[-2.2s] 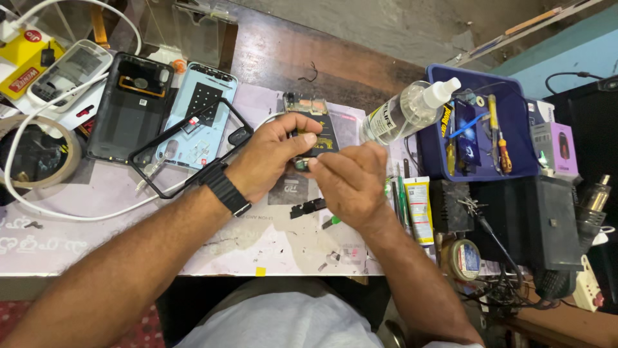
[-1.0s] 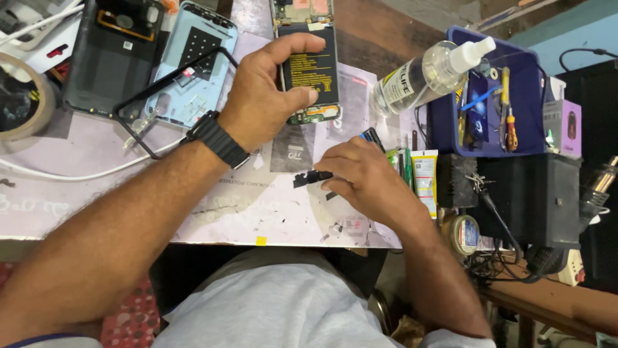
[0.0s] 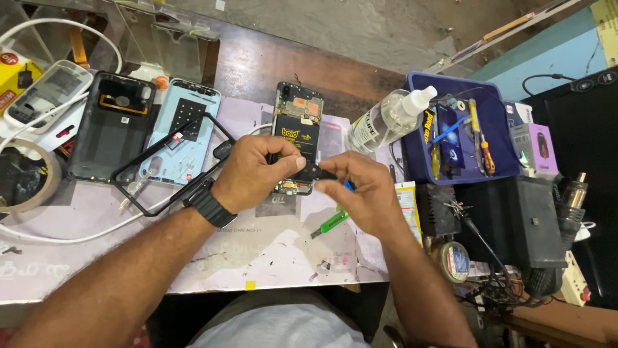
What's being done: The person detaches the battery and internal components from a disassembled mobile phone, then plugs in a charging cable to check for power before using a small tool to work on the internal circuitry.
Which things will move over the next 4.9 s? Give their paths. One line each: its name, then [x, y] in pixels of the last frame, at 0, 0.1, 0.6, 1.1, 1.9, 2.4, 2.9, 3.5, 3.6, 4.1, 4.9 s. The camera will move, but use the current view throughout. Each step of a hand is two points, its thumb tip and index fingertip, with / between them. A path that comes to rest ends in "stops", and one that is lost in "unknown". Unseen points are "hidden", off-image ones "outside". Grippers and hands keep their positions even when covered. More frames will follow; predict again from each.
small black plastic speaker cover: [311, 172] [313, 171] [315, 169] [302, 195] [303, 192] [300, 188] [306, 186] [299, 189] [297, 188] [298, 189] [302, 185]
left hand: [301, 163]/[296, 165] [299, 160]/[295, 165] [293, 148]/[304, 153] [285, 146]/[306, 146] [285, 158]/[314, 149] [287, 169]/[312, 141] [294, 175]/[316, 137] [281, 176]/[312, 142] [280, 175]/[313, 141] [282, 179]/[313, 142] [290, 182]/[313, 139]
right hand: [319, 186]/[323, 168] [318, 192]/[327, 168] [320, 184]/[325, 163] [317, 207]/[308, 187] [319, 207]/[312, 183] [317, 202]/[307, 180] [320, 200]/[311, 179] stops

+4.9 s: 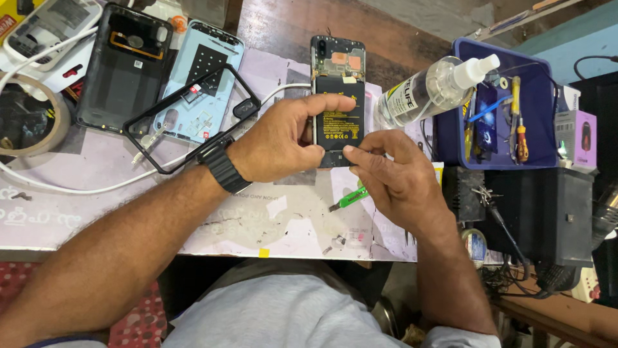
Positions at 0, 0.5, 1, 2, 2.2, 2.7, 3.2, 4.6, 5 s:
opened phone with black and yellow battery: [338, 104] [339, 98] [347, 97] [370, 89] [367, 88] [361, 96] [362, 93] [356, 88] [356, 85]
small black plastic speaker cover: [335, 159] [349, 153] [356, 156] [361, 156] [360, 154] [359, 158] [357, 157] stops
left hand: [321, 154]/[352, 107] [323, 152]/[354, 95] [332, 155]/[349, 67] [332, 154]/[326, 146] [335, 153]/[325, 146] [322, 145]/[339, 149] [332, 162]/[335, 147] [330, 152]/[331, 138] [329, 149]/[336, 133]
right hand: [353, 172]/[347, 150] [345, 172]/[380, 125] [354, 156]/[357, 132] [356, 156]/[370, 133] [354, 154]/[365, 131] [364, 155]/[354, 129] [364, 155]/[355, 128] [349, 167]/[355, 137] [356, 167]/[354, 144]

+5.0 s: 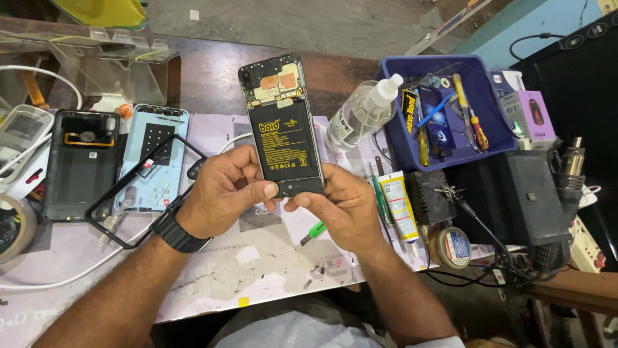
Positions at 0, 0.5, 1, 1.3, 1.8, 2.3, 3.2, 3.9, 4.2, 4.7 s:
opened phone with black and yellow battery: [281, 127] [276, 127] [285, 164] [298, 206] [298, 200] [298, 200] [292, 196] [290, 198] stops
small black plastic speaker cover: [298, 187] [300, 182] [333, 179] [304, 195] [299, 194] [300, 196] [297, 192] [293, 191] [291, 185] [289, 188]
left hand: [273, 188]/[278, 171] [278, 189]/[279, 174] [301, 221]/[282, 210] [305, 205]/[306, 184] [294, 203]/[299, 184] [293, 201]/[298, 185] [282, 188]/[282, 180] [274, 185]/[277, 176] [267, 178]/[272, 172] [283, 189]/[283, 176]
right hand: [301, 198]/[296, 177] [305, 185]/[300, 174] [328, 181]/[324, 172] [312, 210]/[313, 199] [310, 206]/[313, 193] [301, 207]/[309, 188] [304, 208]/[313, 186] [304, 205]/[310, 186] [300, 200]/[304, 184] [286, 195]/[292, 182]

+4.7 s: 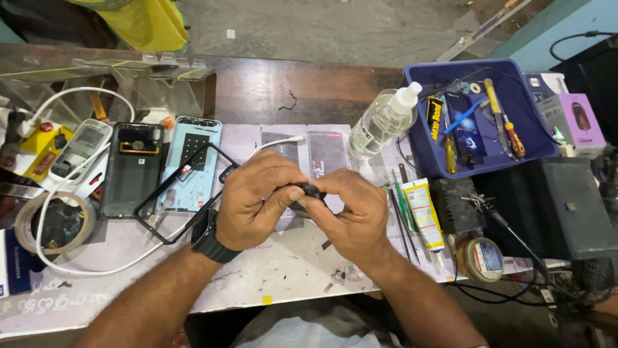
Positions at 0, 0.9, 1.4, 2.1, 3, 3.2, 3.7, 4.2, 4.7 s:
opened phone with black and yellow battery: [305, 198] [310, 201] [316, 201] [318, 180] [306, 189] [311, 152] [291, 166] [295, 185] [306, 186]
small black plastic speaker cover: [308, 190] [309, 196] [315, 197] [329, 142] [347, 191] [347, 182] [297, 211] [289, 228] [298, 226]
left hand: [302, 191]/[302, 179] [302, 197]/[304, 190] [304, 194]/[304, 186] [305, 189]/[309, 157] [294, 172]/[283, 139] [279, 147]/[251, 120] [284, 163]/[261, 116] [286, 183]/[270, 144] [284, 175]/[281, 167]
right hand: [306, 198]/[311, 185] [308, 202]/[312, 193] [312, 202]/[312, 189] [349, 156]/[348, 151] [344, 183]/[337, 175] [354, 177]/[347, 164] [350, 202]/[348, 192] [368, 211]/[362, 207] [358, 208]/[342, 200]

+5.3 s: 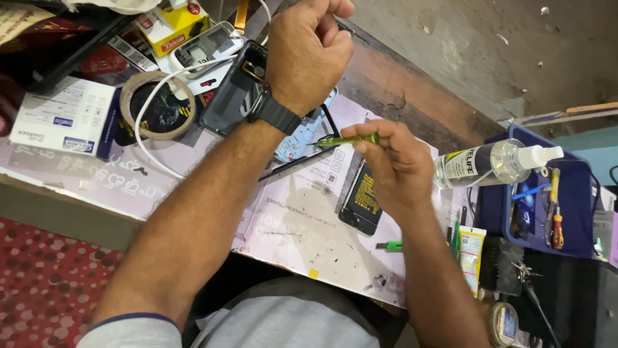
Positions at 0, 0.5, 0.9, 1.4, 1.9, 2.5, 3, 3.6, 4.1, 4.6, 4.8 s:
yellow-green precision screwdriver: [348, 140] [351, 148] [354, 157] [365, 160] [454, 190] [450, 191] [459, 193] [470, 205] [464, 204] [461, 202] [459, 200]
left hand: [339, 33]/[345, 13] [339, 29]/[325, 53] [347, 46]/[339, 58] [360, 72]/[360, 76] [389, 191]/[385, 175] [393, 185]/[385, 180] [400, 184]/[396, 181] [410, 191]/[402, 185] [409, 189]/[403, 184] [408, 188]/[398, 183] [406, 189]/[399, 181]
right hand: [358, 144]/[358, 130] [362, 144]/[366, 127] [362, 154]/[369, 137] [375, 160]/[382, 142] [476, 198]/[491, 185] [465, 197]/[479, 185] [458, 195]/[493, 182] [472, 209]/[511, 200] [466, 207]/[506, 198] [461, 204]/[500, 195] [460, 202]/[498, 193]

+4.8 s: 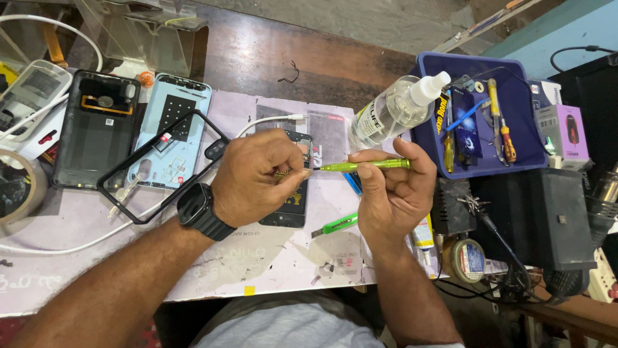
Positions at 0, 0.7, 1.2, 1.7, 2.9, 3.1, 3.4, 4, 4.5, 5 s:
opened phone with black and yellow battery: [289, 187] [290, 175] [292, 175] [292, 175] [293, 174] stops
yellow-green precision screwdriver: [364, 165] [320, 214] [305, 211] [309, 208] [304, 207] [303, 208] [291, 212] [281, 211] stops
left hand: [307, 173]/[293, 168] [270, 207]/[260, 180] [265, 208]/[262, 185] [262, 200]/[260, 181] [262, 201]/[262, 181] [261, 202]/[260, 182] [261, 202]/[259, 185] [263, 205]/[259, 184] [264, 204]/[260, 181] [268, 204]/[262, 190]
right hand: [366, 167]/[398, 144] [323, 217]/[337, 192] [307, 213]/[315, 190] [310, 209]/[319, 188] [305, 208]/[313, 186] [303, 210]/[312, 187] [292, 213]/[291, 195] [298, 209]/[287, 197] [286, 217]/[279, 200] [291, 211]/[277, 193]

